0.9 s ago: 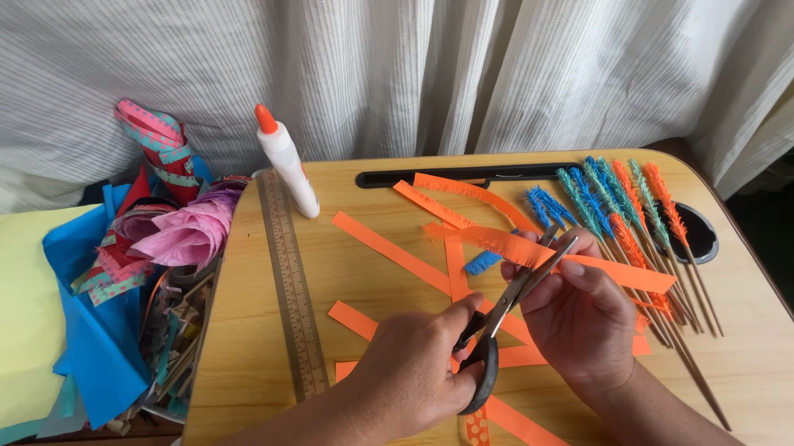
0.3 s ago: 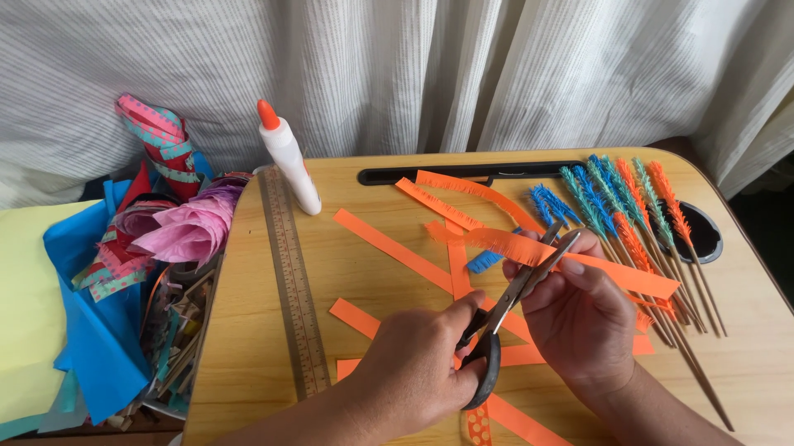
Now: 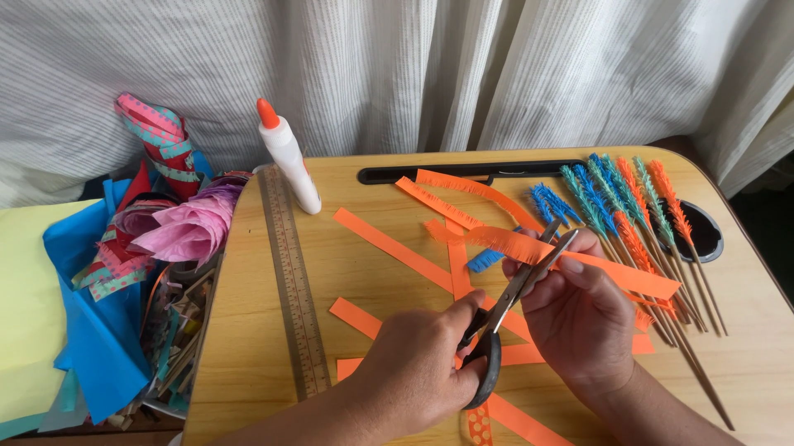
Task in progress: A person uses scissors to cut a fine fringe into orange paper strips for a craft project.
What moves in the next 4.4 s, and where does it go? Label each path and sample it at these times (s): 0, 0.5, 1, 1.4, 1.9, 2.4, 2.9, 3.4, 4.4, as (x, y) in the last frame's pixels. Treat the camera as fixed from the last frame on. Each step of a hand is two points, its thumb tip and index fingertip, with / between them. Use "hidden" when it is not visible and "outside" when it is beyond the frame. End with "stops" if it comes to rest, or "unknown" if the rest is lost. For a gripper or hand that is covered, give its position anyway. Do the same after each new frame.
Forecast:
left hand: (488, 358)/(482, 297) (485, 353)/(483, 297) (486, 352)/(481, 297) (485, 354)/(482, 300) (485, 357)/(486, 322) (485, 361)/(478, 308) (486, 360)/(479, 296) stops

